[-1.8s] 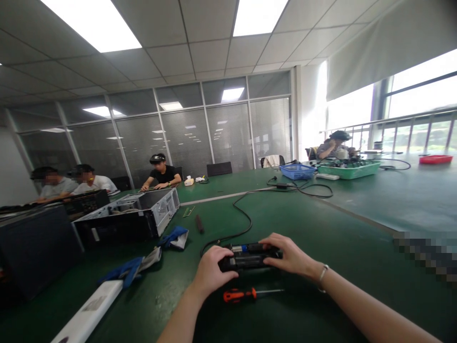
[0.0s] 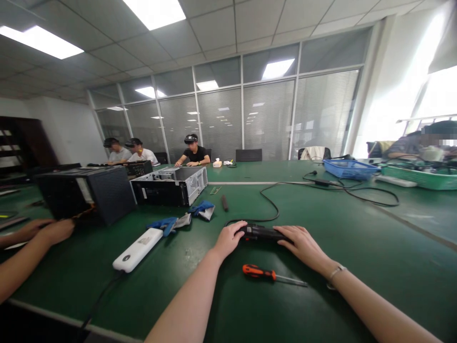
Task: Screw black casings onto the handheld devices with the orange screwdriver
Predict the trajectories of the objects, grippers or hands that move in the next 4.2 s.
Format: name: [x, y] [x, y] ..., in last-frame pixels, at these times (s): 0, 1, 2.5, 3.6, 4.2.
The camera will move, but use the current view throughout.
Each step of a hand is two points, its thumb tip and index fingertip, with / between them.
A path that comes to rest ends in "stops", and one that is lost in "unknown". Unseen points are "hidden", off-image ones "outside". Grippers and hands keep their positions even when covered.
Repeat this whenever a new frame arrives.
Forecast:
orange-handled screwdriver: [270, 275] [270, 275] [270, 275] [263, 232] [253, 240]
black casing half: [261, 232] [262, 233] [266, 245] [258, 245] [252, 247]
black corded handheld rotary tool: [263, 238] [265, 239] [269, 250] [273, 247] [288, 248]
left hand: [243, 233]/[249, 224] [245, 234]/[250, 226] [248, 251]/[252, 239] [256, 257]/[258, 239] [257, 259]/[258, 244]
right hand: [280, 241]/[273, 228] [281, 240]/[275, 229] [286, 253]/[278, 239] [263, 240]/[261, 221] [262, 250]/[251, 232]

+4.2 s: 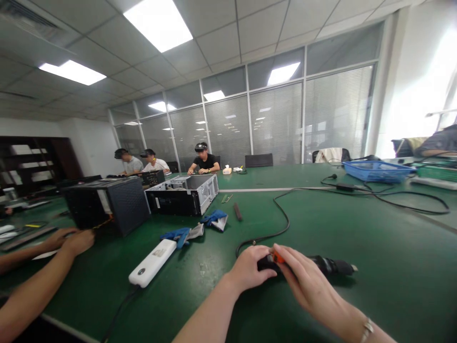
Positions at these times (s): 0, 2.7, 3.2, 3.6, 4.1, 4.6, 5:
orange-handled screwdriver: [276, 257] [281, 244] [276, 236] [281, 236] [281, 234] [279, 239] [281, 243]
black casing half: [273, 263] [277, 254] [277, 254] [277, 254] [281, 255] [276, 262] [277, 262]
black corded handheld rotary tool: [318, 266] [329, 268] [329, 268] [329, 268] [291, 263] [330, 270] [287, 271]
right hand: [287, 268]/[273, 248] [285, 259]/[278, 236] [275, 245]/[268, 223] [279, 242]/[274, 222] [281, 241]/[275, 220] [280, 250]/[273, 226] [280, 251]/[275, 228]

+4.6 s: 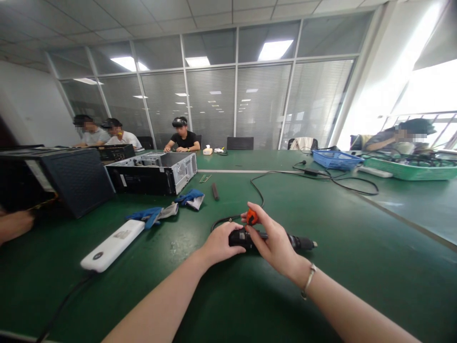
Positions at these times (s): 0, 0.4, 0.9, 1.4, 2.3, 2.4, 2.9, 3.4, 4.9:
orange-handled screwdriver: [251, 218] [253, 222] [253, 223] [252, 226] [265, 212] [262, 210] [257, 210] [258, 206] [260, 203]
black casing half: [246, 238] [247, 238] [248, 239] [247, 239] [257, 241] [257, 240] [254, 239] stops
black corded handheld rotary tool: [292, 243] [255, 246] [255, 246] [265, 242] [265, 247] [265, 247] [261, 245] stops
right hand: [252, 228]/[248, 205] [252, 229]/[250, 207] [254, 232]/[249, 212] [253, 235]/[249, 212] [261, 217]/[268, 194] [260, 218]/[265, 195] [262, 216]/[260, 195] [258, 215]/[262, 191] [257, 211]/[261, 188]

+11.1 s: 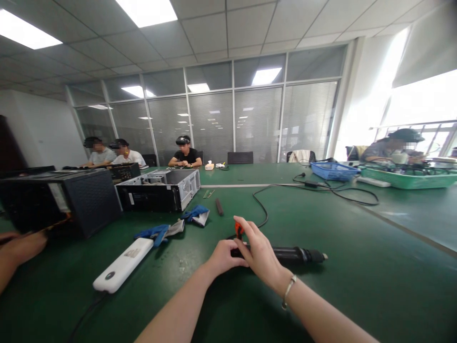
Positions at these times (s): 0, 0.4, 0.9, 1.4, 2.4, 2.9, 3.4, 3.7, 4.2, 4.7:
orange-handled screwdriver: [239, 232] [241, 233] [240, 232] [240, 232] [241, 232] [241, 231] [239, 231] [239, 231] [243, 231] [264, 213]
black casing half: [278, 252] [281, 251] [281, 250] [278, 249] [280, 249] [281, 250] [279, 250] [281, 251] [283, 250] [262, 251]
black corded handheld rotary tool: [283, 257] [284, 257] [284, 256] [282, 255] [284, 255] [284, 255] [284, 256] [285, 256] [287, 256] [269, 257]
left hand: [250, 264]/[247, 257] [251, 264]/[248, 257] [249, 253]/[247, 257] [247, 252]/[247, 255] [249, 252]/[247, 255] [248, 252]/[245, 257] [248, 252]/[245, 257] [249, 252]/[245, 258] [251, 254]/[248, 257] [252, 256]/[252, 246]
right hand: [242, 238]/[235, 218] [243, 240]/[235, 220] [244, 240]/[234, 222] [245, 242]/[235, 222] [244, 240]/[236, 223] [245, 240]/[235, 222] [244, 241]/[236, 222] [246, 239]/[235, 222] [247, 238]/[239, 221] [264, 217]/[265, 199]

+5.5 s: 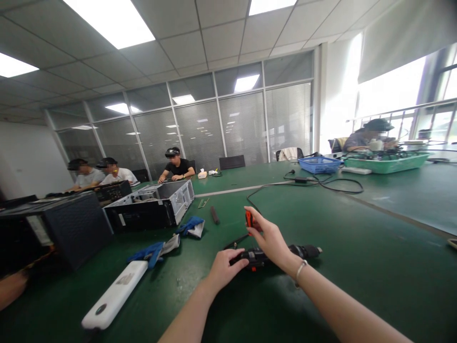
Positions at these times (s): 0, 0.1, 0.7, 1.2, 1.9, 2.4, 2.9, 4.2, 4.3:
orange-handled screwdriver: [248, 222] [249, 221] [251, 224] [251, 226] [255, 228] [254, 229] [255, 229] [260, 234] [260, 233]
left hand: [248, 261]/[249, 252] [248, 260]/[249, 251] [248, 260]/[248, 252] [249, 260]/[249, 252] [249, 260]/[250, 253] [248, 260]/[250, 256] [248, 263]/[252, 251] [253, 274]/[251, 249] [253, 274]/[251, 248]
right hand: [251, 228]/[246, 208] [252, 228]/[247, 207] [254, 231]/[248, 209] [254, 232]/[248, 212] [256, 234]/[251, 214] [256, 237]/[252, 216] [255, 238]/[254, 217] [261, 241]/[256, 221] [262, 240]/[257, 219]

